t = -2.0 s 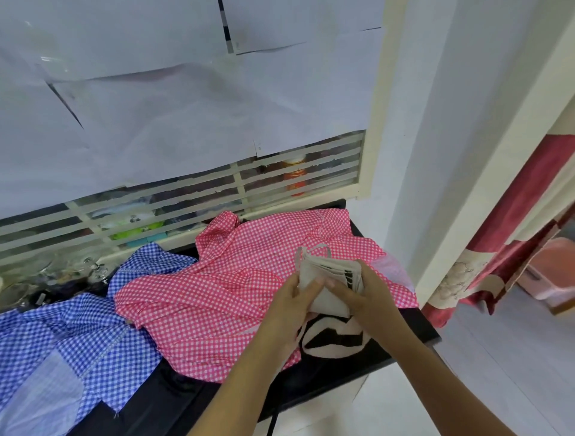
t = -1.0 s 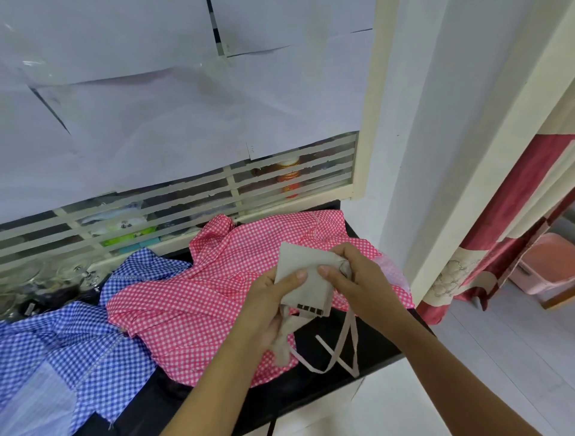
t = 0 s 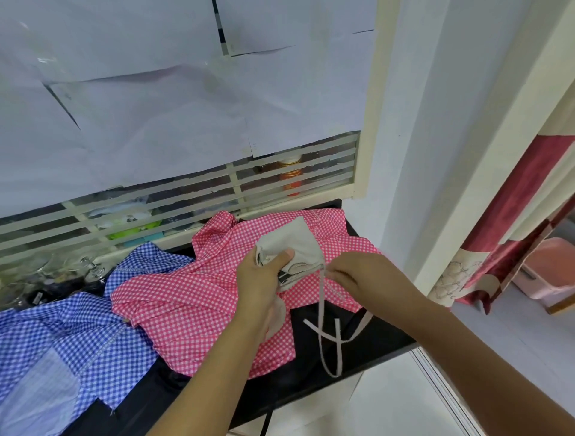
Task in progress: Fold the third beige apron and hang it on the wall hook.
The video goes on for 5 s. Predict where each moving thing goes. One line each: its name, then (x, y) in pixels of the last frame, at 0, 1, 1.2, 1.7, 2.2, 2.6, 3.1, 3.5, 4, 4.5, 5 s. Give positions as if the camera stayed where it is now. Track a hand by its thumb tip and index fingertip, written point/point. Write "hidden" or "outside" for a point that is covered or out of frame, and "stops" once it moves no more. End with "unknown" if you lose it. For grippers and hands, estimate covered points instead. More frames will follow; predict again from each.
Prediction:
beige apron: (291, 252) (326, 256) (316, 240) (333, 250) (354, 283) (353, 274) (356, 241) (358, 247) (308, 280) (309, 315) (308, 317)
left hand: (292, 251)/(286, 241) (332, 239)/(331, 236) (314, 227)/(315, 226) (339, 224)/(352, 237) (368, 269)/(366, 269) (360, 259)/(359, 261) (340, 217)/(349, 229) (341, 220)/(357, 231) (327, 238)/(313, 271) (319, 314)/(321, 318) (318, 315)/(320, 317)
right hand: (323, 266)/(321, 272) (305, 217)/(310, 204) (352, 206)/(346, 209) (333, 276)/(337, 298) (374, 257)/(385, 270) (365, 237)/(376, 254) (367, 245)/(365, 272) (361, 259)/(363, 249) (332, 285)/(328, 279) (326, 332)/(317, 328) (326, 306)/(327, 309)

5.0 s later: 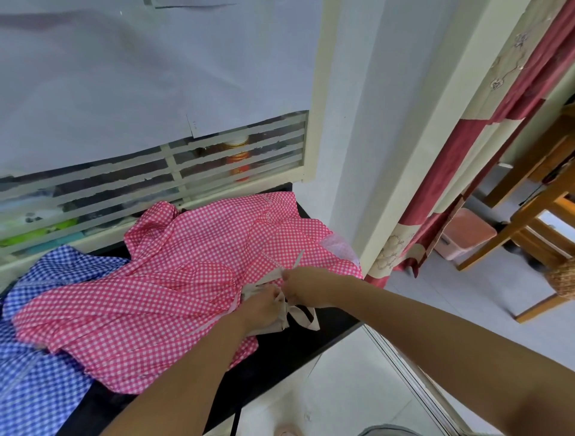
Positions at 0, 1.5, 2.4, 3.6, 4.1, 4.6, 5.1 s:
beige apron: (270, 307) (273, 303) (270, 304) (264, 303) (277, 299) (277, 296) (273, 303)
left hand: (279, 303)/(281, 305) (281, 297)/(285, 297) (279, 289)/(281, 289) (251, 307)/(250, 307) (285, 292)/(286, 294) (283, 292)/(284, 307) (284, 302)/(279, 310)
right hand: (288, 294)/(288, 296) (283, 303)/(286, 296) (279, 294)/(288, 309) (309, 273)/(305, 284) (286, 310)/(294, 300) (284, 294)/(298, 304) (262, 274)/(277, 283)

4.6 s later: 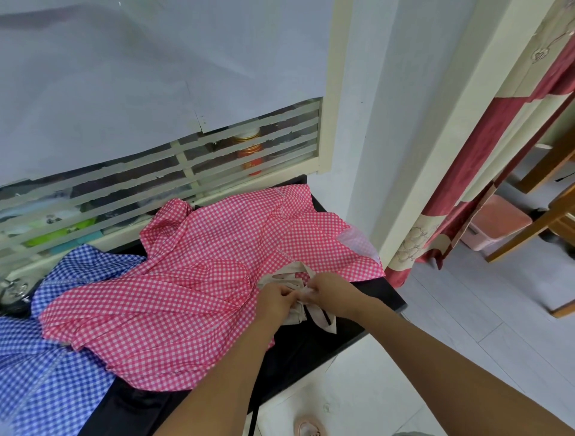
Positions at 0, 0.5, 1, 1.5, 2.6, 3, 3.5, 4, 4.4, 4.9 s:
left hand: (299, 290)/(299, 305) (299, 300)/(295, 308) (300, 290)/(294, 302) (284, 284)/(289, 294) (289, 295)/(287, 295) (294, 303)/(290, 291) (295, 297)/(298, 293) (287, 304)/(283, 311) (277, 317)/(274, 323) (283, 313)/(280, 317)
right hand: (299, 293)/(314, 303) (276, 272)/(291, 281) (293, 292)/(296, 282) (291, 294)/(288, 291) (288, 296)/(287, 301) (299, 298)/(306, 295) (304, 295)/(304, 297) (322, 294)/(321, 301) (328, 296)/(324, 300) (329, 298)/(329, 305)

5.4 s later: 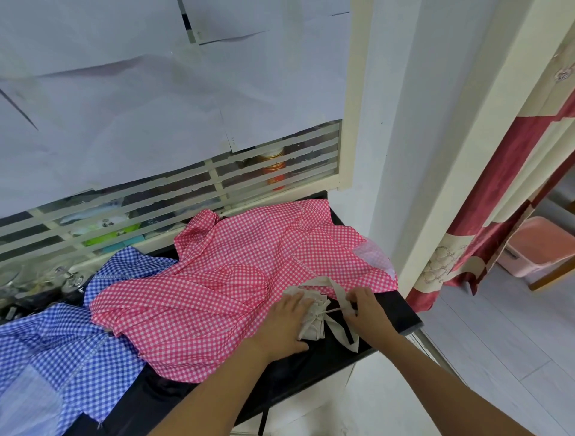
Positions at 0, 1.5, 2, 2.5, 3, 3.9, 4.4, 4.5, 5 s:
beige apron: (311, 315) (181, 240) (165, 279) (50, 317) outside outside outside outside outside
left hand: (307, 343)/(310, 294) (194, 240)/(192, 229) (187, 271)/(174, 261) (72, 276)/(94, 284) outside outside outside outside outside
right hand: (344, 307)/(346, 301) (237, 220)/(228, 234) (195, 224)/(181, 235) (25, 275)/(42, 302) outside outside outside outside outside

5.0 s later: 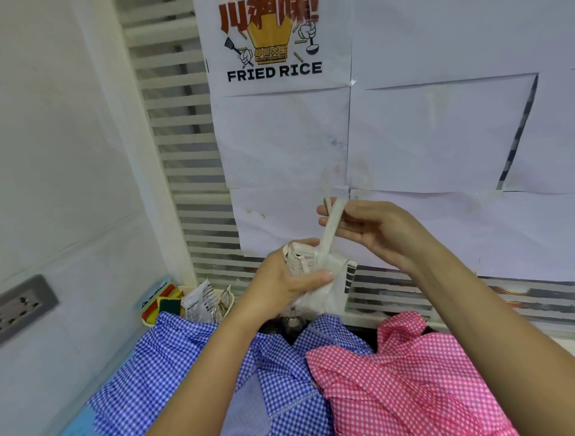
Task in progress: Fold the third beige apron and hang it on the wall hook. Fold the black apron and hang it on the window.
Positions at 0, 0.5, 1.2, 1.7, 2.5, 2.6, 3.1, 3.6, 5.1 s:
beige apron: (316, 280) (257, 219) (52, 149) outside outside outside outside outside hidden
pink checkered apron: (413, 387) (413, 387) hidden hidden hidden hidden hidden hidden (488, 407)
left hand: (333, 278)/(325, 259) (267, 225)/(261, 209) (69, 140)/(30, 129) outside outside outside outside outside outside
right hand: (343, 210)/(325, 209) (244, 162)/(226, 156) (25, 44)/outside outside outside outside outside (1, 32)/outside (449, 422)/(445, 421)

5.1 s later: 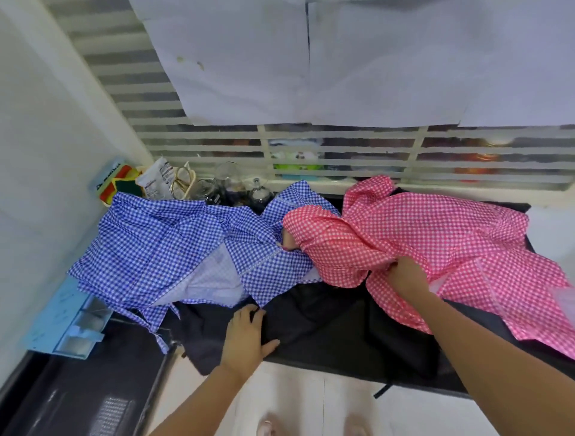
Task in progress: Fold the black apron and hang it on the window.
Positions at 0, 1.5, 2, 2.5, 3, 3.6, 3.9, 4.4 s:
black apron: (279, 319) (261, 151) (396, 248) (391, 255) (375, 285) (369, 312) (374, 424) outside
pink checkered apron: (431, 252) outside stops
left hand: (277, 358)/(261, 323) outside (388, 175)/(370, 40) (358, 154)/(363, 174) (403, 202)/(388, 160) (325, 261)/(329, 270) (283, 371)/(292, 383) (393, 351)/(405, 330)
right hand: (396, 266)/(393, 266) (386, 114)/(366, 109) outside outside (530, 133)/(515, 167) outside (511, 387)/(498, 376) (388, 346)/(411, 361)

